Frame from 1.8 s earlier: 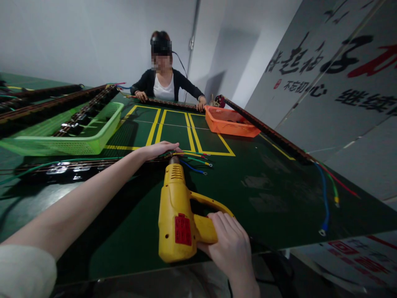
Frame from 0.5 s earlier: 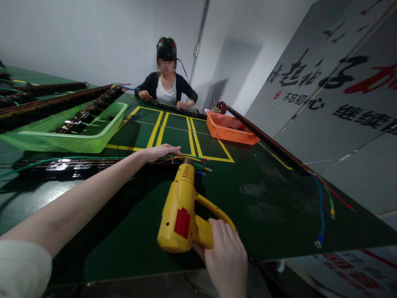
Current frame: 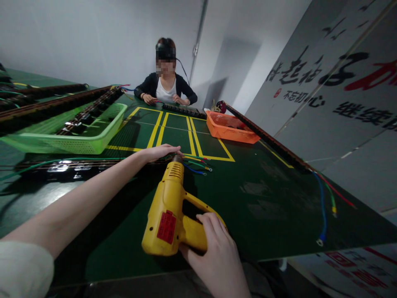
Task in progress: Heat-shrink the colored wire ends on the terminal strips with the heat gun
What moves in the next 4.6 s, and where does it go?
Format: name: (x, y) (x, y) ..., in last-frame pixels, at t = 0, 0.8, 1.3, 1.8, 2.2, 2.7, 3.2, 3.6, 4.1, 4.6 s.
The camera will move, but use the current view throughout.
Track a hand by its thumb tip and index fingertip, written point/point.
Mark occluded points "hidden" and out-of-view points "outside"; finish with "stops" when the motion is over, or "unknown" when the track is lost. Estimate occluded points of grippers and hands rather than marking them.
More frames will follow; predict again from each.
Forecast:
yellow heat gun: (167, 211) (197, 204) (200, 201) (178, 207) (161, 213) (161, 216) (188, 203) (194, 199) (171, 210) (168, 212)
right hand: (186, 241)/(195, 221) (211, 230)/(222, 220) (211, 228)/(223, 219) (190, 235)/(205, 222) (174, 244)/(189, 227) (177, 247)/(193, 226) (201, 230)/(214, 218) (205, 226)/(218, 216) (182, 242)/(200, 224) (181, 244)/(198, 223)

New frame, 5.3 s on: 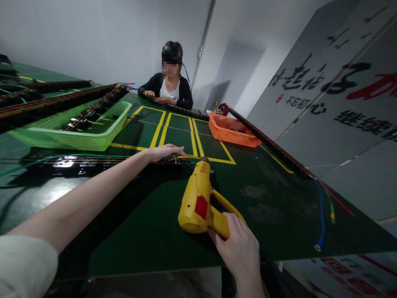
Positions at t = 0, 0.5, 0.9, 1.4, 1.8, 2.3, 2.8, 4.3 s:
yellow heat gun: (198, 199) (181, 208) (169, 213) (170, 214) (169, 213) (175, 210) (183, 212) (158, 215)
left hand: (186, 148)/(186, 157) (186, 148)/(186, 158) (186, 146)/(188, 154) (185, 144)/(187, 146) (173, 144)/(168, 149) (168, 150)/(168, 149) (175, 179)/(175, 182) (168, 150)/(168, 159)
right hand: (208, 224)/(221, 217) (194, 238)/(208, 223) (181, 247)/(199, 225) (182, 247)/(200, 226) (181, 247)/(199, 225) (186, 244)/(204, 222) (195, 248)/(211, 224) (171, 244)/(185, 220)

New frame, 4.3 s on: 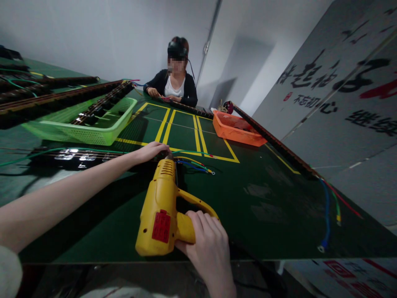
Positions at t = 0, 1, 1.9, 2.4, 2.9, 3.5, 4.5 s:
yellow heat gun: (161, 209) (185, 205) (201, 199) (179, 204) (179, 204) (175, 207) (204, 200)
left hand: (172, 146)/(171, 155) (174, 156)/(171, 157) (177, 153)/(172, 157) (179, 158)/(170, 158) (181, 154)/(170, 160) (167, 153)/(172, 156) (162, 158)/(173, 158)
right hand: (173, 237)/(187, 215) (197, 230)/(208, 212) (215, 223)/(222, 211) (189, 233)/(202, 214) (187, 233)/(199, 209) (154, 251)/(190, 188) (189, 231)/(216, 187)

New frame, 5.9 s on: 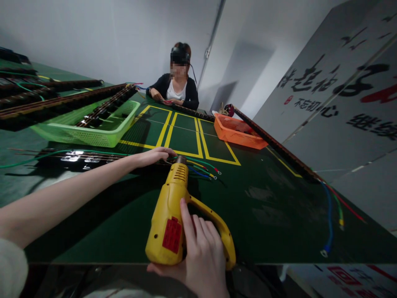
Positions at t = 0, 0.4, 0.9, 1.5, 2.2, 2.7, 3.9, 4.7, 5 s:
yellow heat gun: (171, 216) (188, 210) (211, 204) (191, 209) (184, 209) (209, 204) (194, 202) (212, 203) (218, 203)
black terminal strip with colored wires: (112, 159) (110, 160) (110, 160) (111, 160) (110, 160) (110, 160) (113, 160) (136, 158) (142, 149)
left hand: (166, 158)/(176, 157) (166, 158)/(176, 158) (166, 158)/(176, 157) (167, 159)/(177, 157) (167, 158)/(177, 158) (166, 158)/(176, 157) (167, 158)/(176, 157) (181, 155)/(182, 158) (196, 151)/(196, 155)
right hand: (152, 260)/(186, 198) (170, 253)/(202, 195) (194, 236)/(225, 194) (171, 252)/(205, 196) (166, 253)/(198, 196) (193, 235)/(223, 193) (176, 242)/(208, 191) unknown

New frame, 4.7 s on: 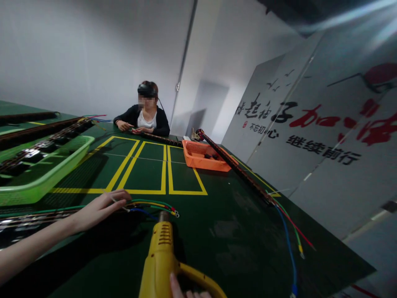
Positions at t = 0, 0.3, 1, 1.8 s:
yellow heat gun: (155, 267) (165, 264) (165, 249) (165, 249)
black terminal strip with colored wires: (50, 222) (63, 206) (70, 208) (180, 163)
left hand: (125, 201)/(132, 202) (146, 193)/(149, 195) (126, 223)/(146, 215) (127, 219)/(143, 208)

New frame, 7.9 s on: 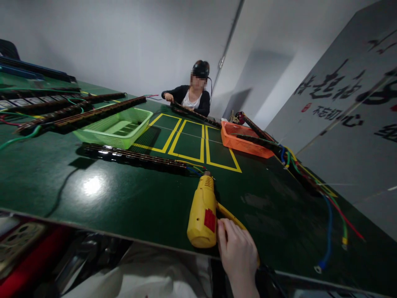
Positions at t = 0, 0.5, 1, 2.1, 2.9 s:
yellow heat gun: (205, 212) (204, 212) (205, 212) (179, 204) (204, 214)
black terminal strip with colored wires: (133, 158) (133, 158) (133, 158) (125, 154) (124, 153)
right hand: (219, 223)/(217, 225) (219, 223)/(217, 223) (194, 243)/(214, 198) (159, 241)/(187, 191) (189, 247)/(215, 199)

